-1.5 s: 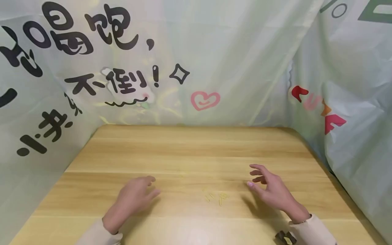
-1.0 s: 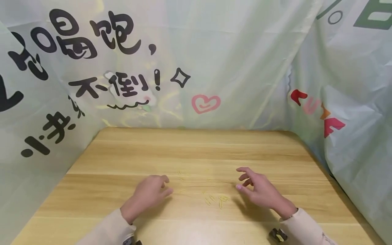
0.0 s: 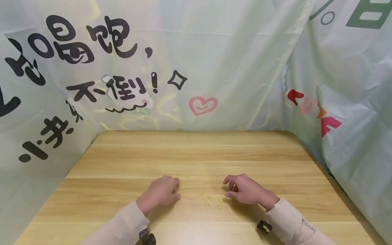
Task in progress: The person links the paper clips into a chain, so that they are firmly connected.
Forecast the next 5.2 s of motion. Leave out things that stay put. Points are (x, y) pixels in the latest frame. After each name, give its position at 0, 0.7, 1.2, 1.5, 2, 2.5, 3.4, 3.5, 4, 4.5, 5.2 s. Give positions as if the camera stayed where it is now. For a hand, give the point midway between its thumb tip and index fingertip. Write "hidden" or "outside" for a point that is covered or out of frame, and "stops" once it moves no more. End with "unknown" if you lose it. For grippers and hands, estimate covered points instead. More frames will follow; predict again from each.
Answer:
yellow paper clip: (223, 200) (223, 200) (223, 200) (223, 200) (223, 199) (223, 198) (222, 195) (222, 195) (223, 194) (223, 192) (225, 186)
left hand: (180, 196) (179, 196) (176, 198) (182, 196) (179, 196) (179, 197) (184, 197) (183, 198) (184, 196) (184, 196) (192, 190)
right hand: (227, 191) (227, 199) (228, 200) (227, 199) (229, 200) (229, 199) (230, 197) (230, 197) (231, 196) (231, 195) (232, 188)

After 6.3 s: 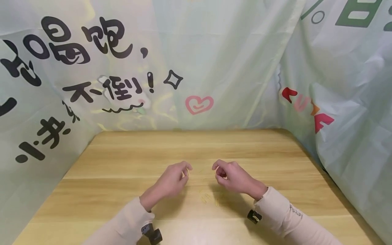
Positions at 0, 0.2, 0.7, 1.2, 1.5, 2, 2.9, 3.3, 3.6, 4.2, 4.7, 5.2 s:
yellow paper clip: (189, 173) (189, 172) (192, 169) (194, 168) (195, 167) (196, 167) (196, 167) (194, 167) (194, 168) (196, 166) (200, 170) (200, 173)
yellow paper clip: (215, 175) (214, 173) (210, 168) (206, 166) (204, 165) (199, 164) (199, 165) (199, 165) (199, 164) (200, 165) (201, 168) (200, 169)
left hand: (192, 174) (193, 173) (194, 170) (195, 170) (197, 170) (198, 169) (197, 168) (195, 167) (195, 169) (198, 170) (204, 173) (204, 175)
right hand: (218, 175) (217, 174) (213, 170) (210, 168) (208, 167) (206, 165) (205, 166) (205, 166) (206, 166) (206, 167) (206, 170) (203, 170)

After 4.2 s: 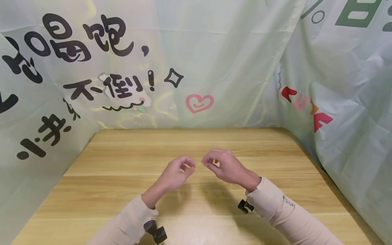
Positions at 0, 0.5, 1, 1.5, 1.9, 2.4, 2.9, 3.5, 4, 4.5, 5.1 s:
yellow paper clip: (196, 164) (200, 168) (200, 170) (199, 171) (196, 172) (194, 174) stops
left hand: (198, 168) (204, 171) (204, 173) (201, 174) (198, 174) (196, 176) stops
right hand: (206, 164) (206, 167) (203, 168) (208, 167) (211, 173) (215, 176) (227, 181) (229, 188) (227, 182) (222, 174) (224, 183)

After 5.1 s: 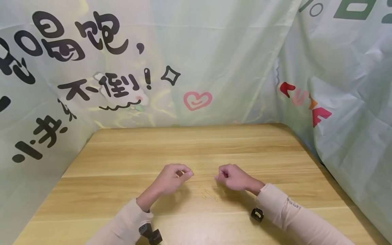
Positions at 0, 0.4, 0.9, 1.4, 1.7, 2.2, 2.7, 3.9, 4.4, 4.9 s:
yellow paper clip: (194, 174) (194, 185) (185, 212) (198, 181) (197, 179) (194, 174) (194, 172) (194, 164) stops
yellow paper clip: hidden (220, 194) (220, 194) (222, 192) (221, 192) (219, 189) (215, 172) (204, 168) (199, 167) (198, 167)
left hand: (195, 176) (195, 187) (187, 212) (200, 184) (200, 182) (194, 178) (196, 174) (197, 166) stops
right hand: (223, 181) (223, 193) (225, 191) (227, 192) (227, 192) (226, 189) (219, 175) (209, 172) (205, 172) (204, 171)

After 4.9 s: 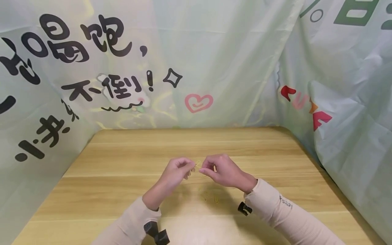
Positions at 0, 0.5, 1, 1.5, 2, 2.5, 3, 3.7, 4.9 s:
yellow paper clip: (197, 165) (197, 166) (197, 165) (198, 165) (199, 165) (198, 167) (197, 169) (199, 173) (199, 177)
left hand: (198, 167) (199, 167) (199, 167) (200, 167) (200, 168) (200, 169) (200, 172) (202, 175) (202, 179)
right hand: (204, 173) (206, 172) (206, 173) (207, 170) (209, 169) (208, 169) (210, 167) (206, 170) (203, 170)

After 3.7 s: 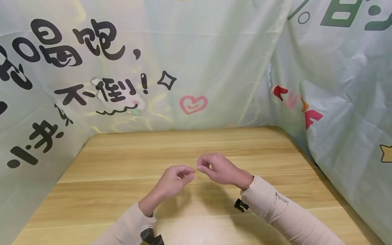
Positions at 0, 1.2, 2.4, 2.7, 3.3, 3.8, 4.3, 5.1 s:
yellow paper clip: (195, 174) (194, 178) (183, 179) stops
yellow paper clip: (213, 201) (213, 201) (213, 201) (213, 201) (213, 201) (212, 200) (212, 200) (205, 186)
left hand: (198, 176) (197, 180) (187, 178) stops
right hand: (201, 170) (198, 170) (209, 188) (212, 195) (214, 203) (216, 203) (217, 203) (210, 188)

